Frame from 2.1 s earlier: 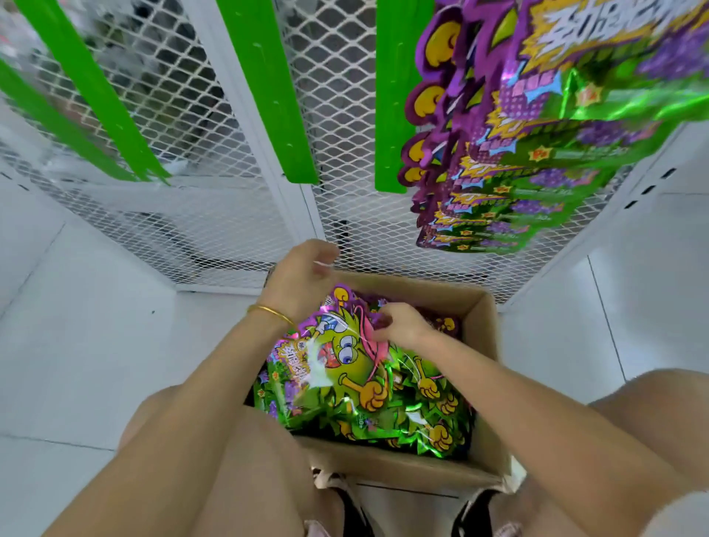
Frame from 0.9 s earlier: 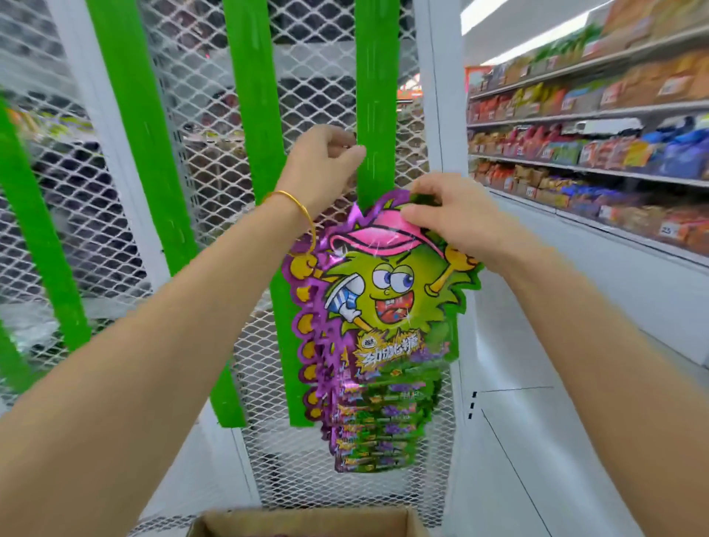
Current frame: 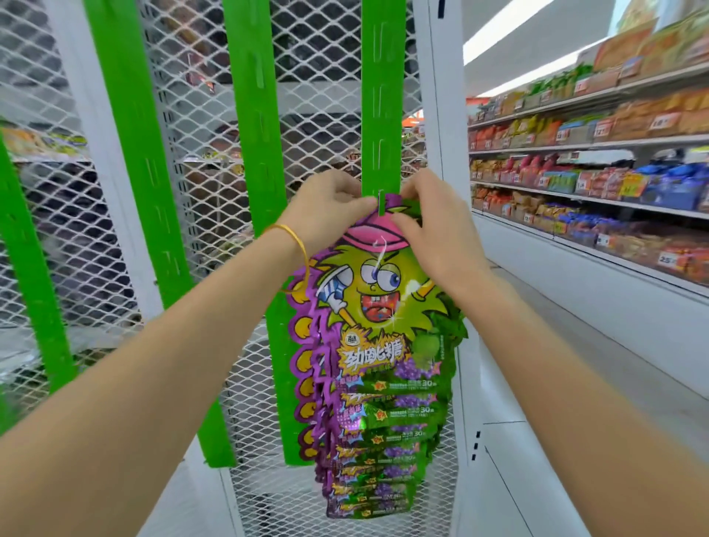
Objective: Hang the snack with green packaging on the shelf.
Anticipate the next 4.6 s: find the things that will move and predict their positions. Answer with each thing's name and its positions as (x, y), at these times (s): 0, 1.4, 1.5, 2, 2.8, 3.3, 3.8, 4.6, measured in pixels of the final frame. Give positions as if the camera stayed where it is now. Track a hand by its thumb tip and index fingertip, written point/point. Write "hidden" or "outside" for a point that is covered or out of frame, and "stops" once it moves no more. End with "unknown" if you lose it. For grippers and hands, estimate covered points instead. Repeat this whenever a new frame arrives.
green and purple cartoon candy packet: (380, 295) hidden hidden (391, 365) stops
green and purple cartoon candy packet: hidden outside outside outside (395, 412) (387, 230) (382, 233) (398, 324)
left hand: (378, 195)/(368, 197) outside/(270, 529) outside outside (339, 268)/(342, 258) (330, 95)/(367, 132) (325, 94)/(372, 150) (289, 470)/(292, 412)
right hand: (390, 212)/(401, 198) outside outside outside (396, 341)/(408, 347) (403, 118)/(407, 119) (381, 129)/(391, 119) (303, 474)/(299, 447)

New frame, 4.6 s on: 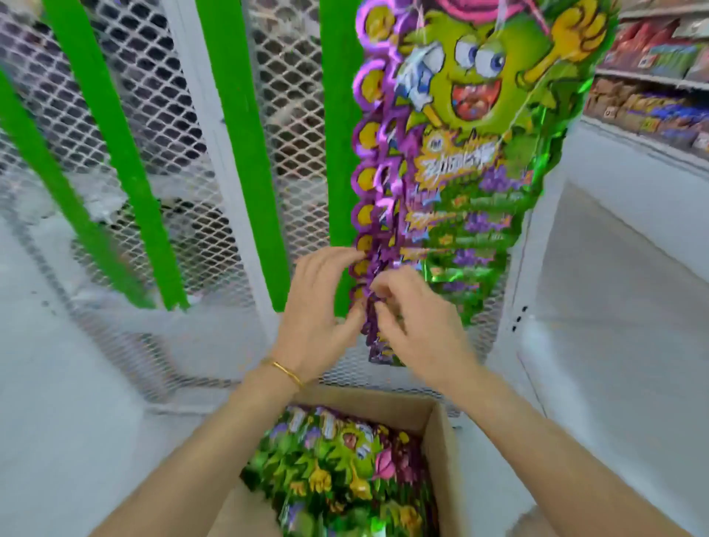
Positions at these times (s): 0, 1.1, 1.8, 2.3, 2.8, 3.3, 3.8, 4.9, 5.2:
green and purple cartoon candy packet: hidden (358, 443) (377, 430) (387, 449) (446, 300) (503, 29) outside (501, 10) hidden
left hand: (363, 299)/(365, 253) (329, 391)/(333, 375) (356, 405)/(360, 405) (374, 405)/(374, 401) (441, 201)/(443, 201) outside outside outside (339, 305)/(352, 278)
right hand: (377, 302)/(372, 283) (365, 435)/(378, 443) (425, 427)/(417, 445) (409, 409)/(408, 408) (460, 203)/(461, 205) outside outside unknown

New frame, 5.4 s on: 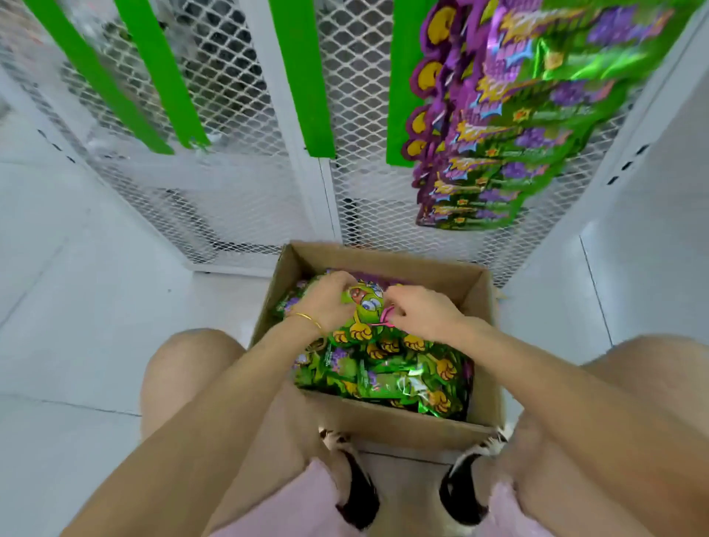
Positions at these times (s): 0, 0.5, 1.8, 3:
green and purple cartoon candy packet: (360, 304) (355, 303) (412, 299) hidden
left hand: (354, 302)/(359, 280) (351, 324)/(352, 305) (402, 283)/(405, 241) unknown
right hand: (392, 311)/(390, 299) (383, 341)/(380, 314) (435, 281)/(429, 261) unknown

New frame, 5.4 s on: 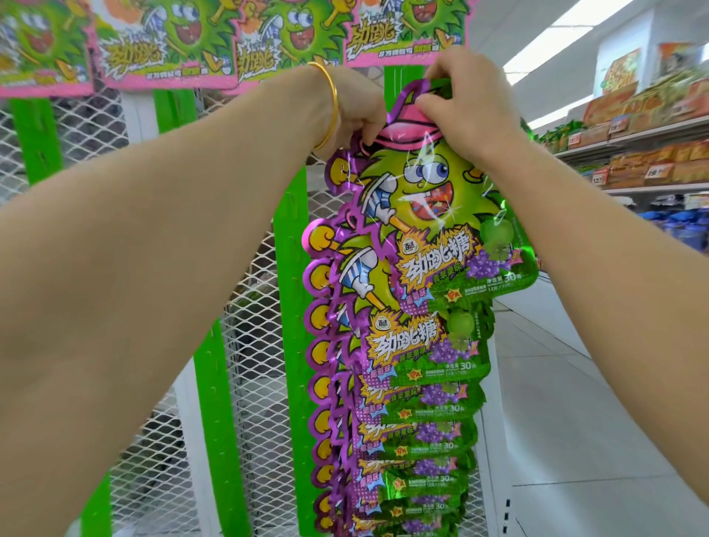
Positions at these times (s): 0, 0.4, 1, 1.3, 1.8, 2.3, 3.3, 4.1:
green and purple cartoon candy packet: (432, 199) (429, 208) (405, 231) (389, 254) hidden hidden hidden hidden
right hand: (420, 91)/(424, 78) (416, 102)/(423, 93) (411, 143)/(429, 127) (373, 198)/(381, 175) outside outside outside outside

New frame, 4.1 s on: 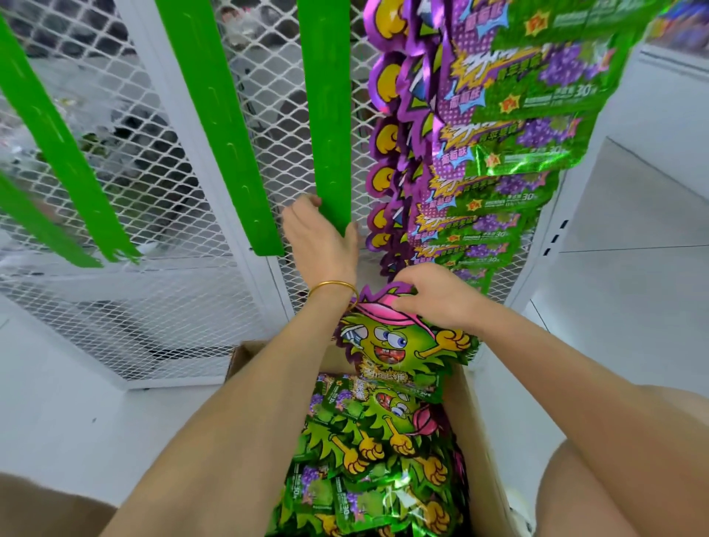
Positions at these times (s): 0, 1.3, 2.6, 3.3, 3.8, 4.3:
green and purple cartoon candy packet: (393, 343) (335, 318) (341, 305) (338, 287) stops
green and purple cartoon candy packet: hidden (363, 424) (363, 424) (359, 404) (366, 436) (332, 382)
left hand: (353, 222)/(315, 205) (321, 232)/(316, 242) (308, 270)/(309, 228) (307, 366)/(315, 343) (331, 363)/(325, 316) (338, 348)/(330, 346)
right hand: (386, 298)/(402, 299) (331, 238)/(333, 225) (397, 301)/(380, 271) (413, 397)/(402, 401) (382, 365)/(377, 352) (340, 340)/(343, 302)

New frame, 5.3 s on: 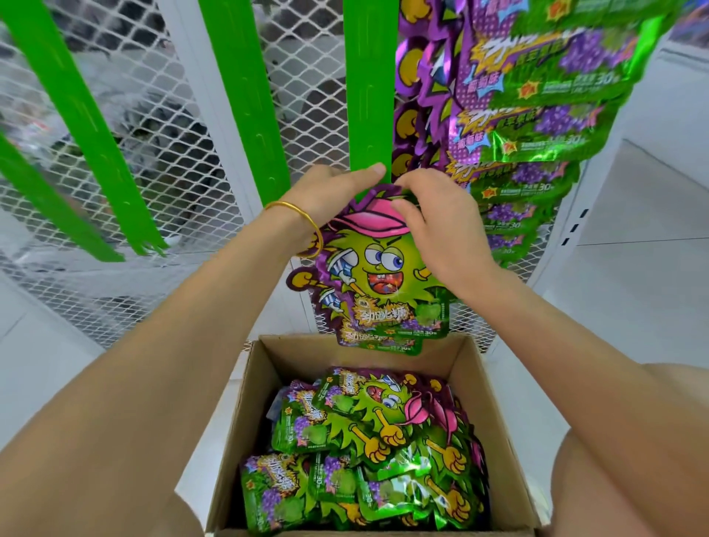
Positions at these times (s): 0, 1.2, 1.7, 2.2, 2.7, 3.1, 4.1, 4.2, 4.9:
green and purple cartoon candy packet: (380, 271) (369, 258) (369, 258) (369, 258) (369, 258) (369, 258) (369, 258) (369, 258) hidden
green and purple cartoon candy packet: (374, 404) (374, 404) (366, 406) (377, 382) (373, 401) (380, 300) (379, 232) (380, 232) (376, 238)
left hand: (382, 163)/(354, 171) (327, 286)/(327, 238) (333, 392)/(339, 360) (358, 449)/(351, 370) (358, 348)/(346, 347) (354, 155)/(340, 133) (362, 110)/(355, 137) (364, 110)/(363, 138) (351, 208)/(345, 150)
right hand: (394, 194)/(395, 179) (385, 317)/(375, 299) (409, 429)/(398, 429) (414, 354)/(408, 352) (379, 328)/(377, 322) (390, 239)/(398, 245) (388, 129)/(398, 118) (393, 133)/(403, 124) (432, 205)/(427, 163)

